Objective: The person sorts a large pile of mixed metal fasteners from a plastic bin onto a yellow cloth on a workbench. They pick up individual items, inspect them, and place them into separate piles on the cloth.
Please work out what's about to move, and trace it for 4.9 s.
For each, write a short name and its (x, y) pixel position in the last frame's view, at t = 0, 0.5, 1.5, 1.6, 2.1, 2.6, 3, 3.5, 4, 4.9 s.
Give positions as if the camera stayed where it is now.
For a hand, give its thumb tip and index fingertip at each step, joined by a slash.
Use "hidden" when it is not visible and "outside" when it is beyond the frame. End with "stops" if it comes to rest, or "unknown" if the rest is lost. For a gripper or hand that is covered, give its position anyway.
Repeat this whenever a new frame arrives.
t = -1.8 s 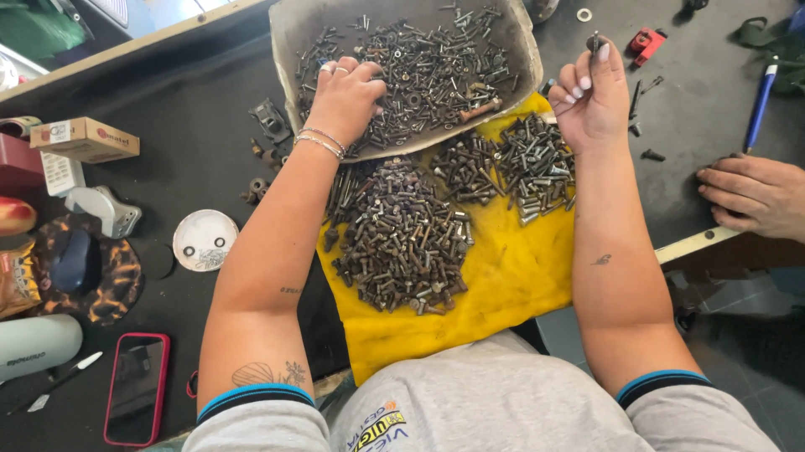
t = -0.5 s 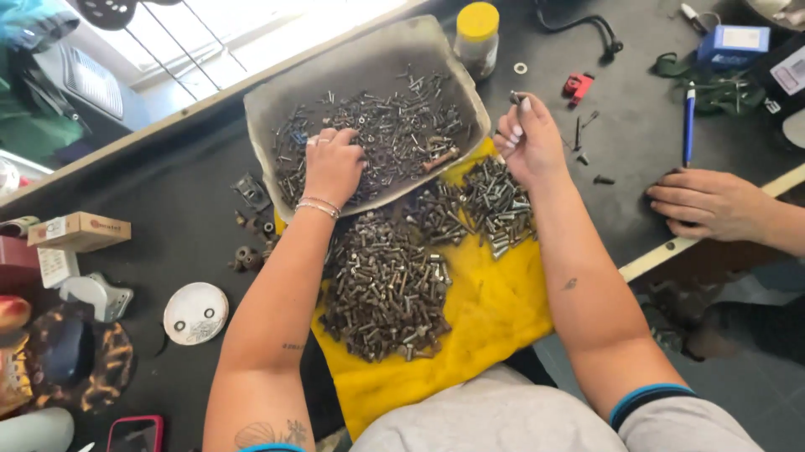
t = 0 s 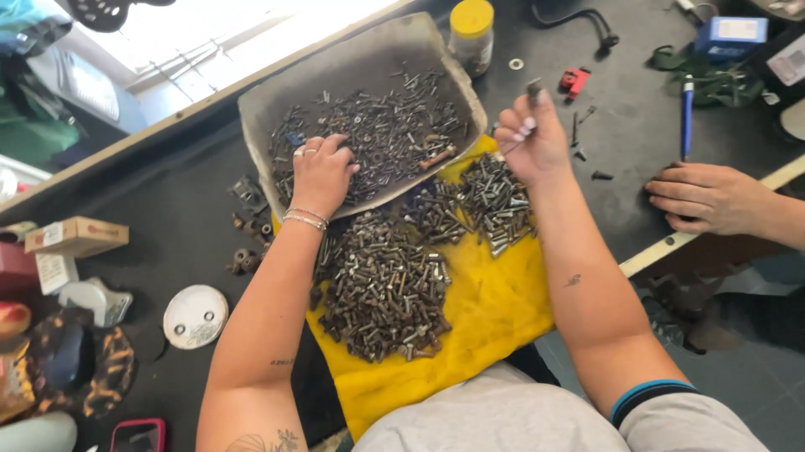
long dark bolt: (533, 92) (523, 90) (515, 93) (515, 94) (513, 94) (514, 94) (517, 91) (517, 93) (518, 92) hidden
thin metal screw: hidden hidden hidden hidden hidden (335, 121) (364, 164) (350, 239) (317, 257) hidden
left hand: (354, 169)/(348, 162) (327, 159)/(324, 151) (310, 152)/(298, 146) (289, 142)/(299, 141) (316, 141)/(327, 144) (328, 137)/(323, 139) (362, 163)/(356, 166) (359, 252)/(356, 221) (334, 254)/(334, 230) (388, 426)/(379, 390)
right hand: (540, 88)/(531, 115) (532, 92)/(527, 94) (524, 96)/(518, 95) (523, 96)/(518, 97) (523, 97)/(516, 97) (525, 96)/(519, 97) (525, 96)/(521, 101) (525, 97)/(522, 110) (527, 98)/(524, 111) (511, 107)/(510, 107)

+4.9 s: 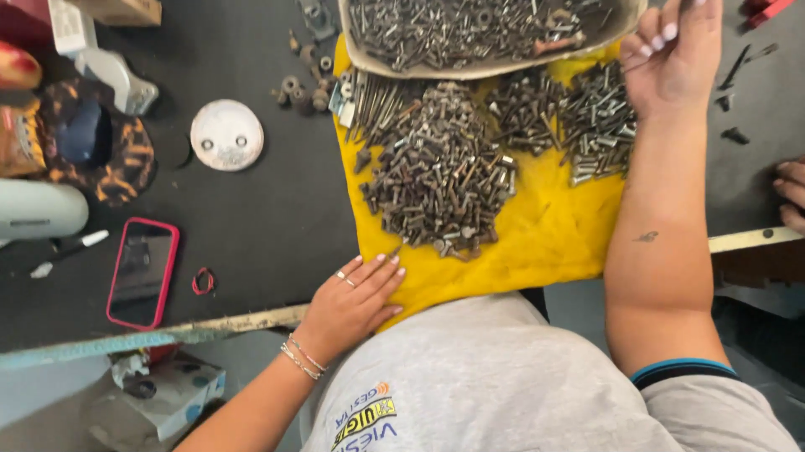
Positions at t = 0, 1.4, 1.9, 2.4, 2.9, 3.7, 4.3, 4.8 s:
long dark bolt: hidden hidden hidden hidden hidden hidden (588, 18) (574, 36)
left hand: (402, 309)/(404, 274) (399, 291)/(367, 298) (388, 292)/(381, 294) (389, 287)/(377, 295) (373, 296)/(379, 297) (389, 300)/(357, 305) (402, 216)/(391, 188) (363, 18)/(366, 3)
right hand: outside outside/(691, 24) outside/(699, 4) outside outside outside (610, 19)/(599, 14) (595, 29)/(584, 26)

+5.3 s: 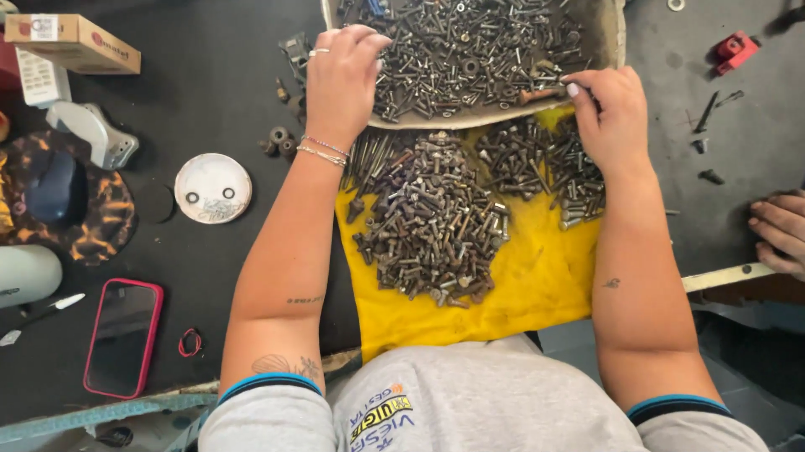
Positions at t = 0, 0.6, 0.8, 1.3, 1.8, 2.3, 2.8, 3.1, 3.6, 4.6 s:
long dark bolt: (553, 85) (554, 86) (555, 86) (553, 88) (556, 87) (555, 86) (555, 87) (556, 86) (556, 87) (644, 47)
short grey bolt: hidden hidden hidden hidden hidden hidden hidden (394, 102) (394, 61) (387, 70)
left hand: (369, 61)/(385, 43) (372, 63)/(392, 58) (387, 72)/(394, 59) (408, 108)/(388, 92) (399, 99)/(390, 88) (412, 116)/(393, 104) (407, 120)/(394, 102) (404, 106)/(391, 97) (389, 46)/(392, 69) (400, 69)/(394, 78)
right hand: (577, 85)/(567, 83) (576, 83)/(567, 82) (576, 84)/(567, 82) (575, 85)/(566, 83) (575, 87)/(564, 84) (576, 86)/(564, 83) (575, 86)/(564, 83) (576, 86)/(564, 84) (575, 85)/(565, 83) (661, 54)/(647, 45)

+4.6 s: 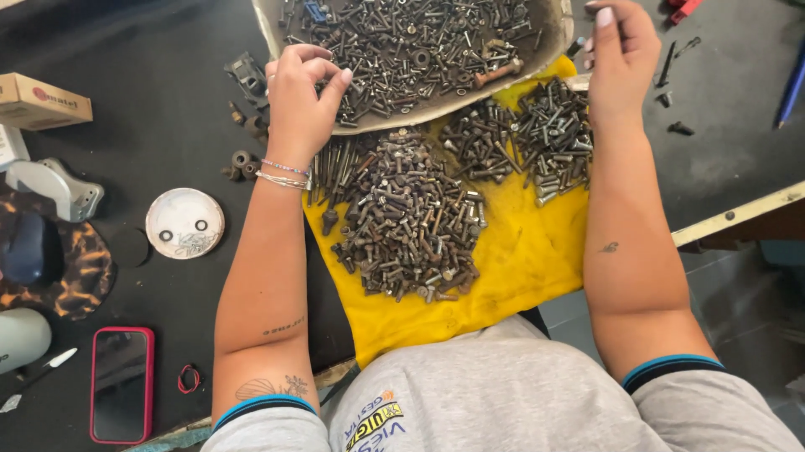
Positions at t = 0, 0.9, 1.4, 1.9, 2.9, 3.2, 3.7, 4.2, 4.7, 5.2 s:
long dark bolt: (589, 9) (569, 22) (567, 22) (546, 37) stops
left hand: (347, 72)/(344, 81) (344, 77)/(333, 55) (336, 74)/(334, 58) (337, 75)/(334, 60) (348, 84)/(336, 62) (346, 83)/(338, 66) (346, 82)/(339, 68) (347, 83)/(340, 68) (347, 83)/(339, 68) (351, 71)/(343, 48)
right hand: (607, 13)/(592, 6) (598, 18)/(583, 15) (594, 19)/(580, 17) (562, 38)/(551, 33) stops

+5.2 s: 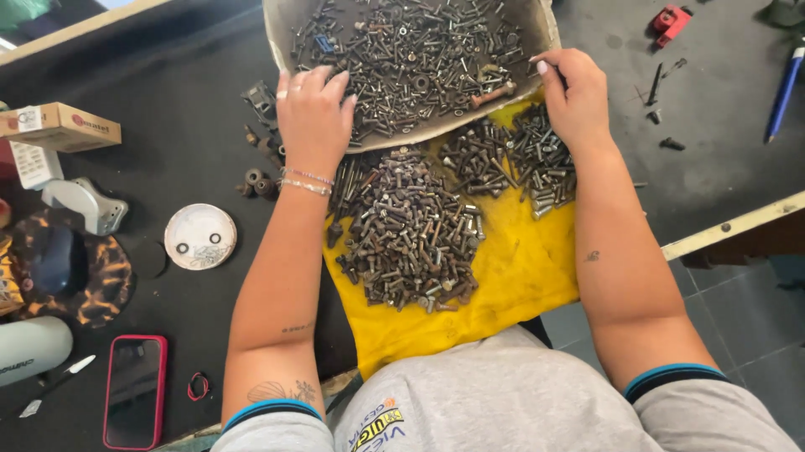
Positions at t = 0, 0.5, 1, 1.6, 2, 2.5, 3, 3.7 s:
long dark bolt: (532, 64) (534, 64) (542, 57) (568, 51) (568, 51) (584, 42) (579, 45) (534, 59)
small silver screw: hidden hidden hidden (425, 48) (489, 80) (551, 143) hidden hidden
left hand: (354, 96)/(347, 76) (394, 63)/(388, 57) (373, 54)/(379, 59) (428, 49)/(425, 47) (482, 75)/(484, 78) (545, 146)/(539, 143) (455, 85)/(464, 59) (326, 100)/(331, 82)
right hand: (544, 64)/(533, 61) (546, 65)/(535, 61) (555, 62)/(543, 57) (590, 42)/(574, 38) (592, 39)/(577, 36) (614, 32)/(598, 42) (607, 35)/(588, 33) (546, 60)/(536, 58)

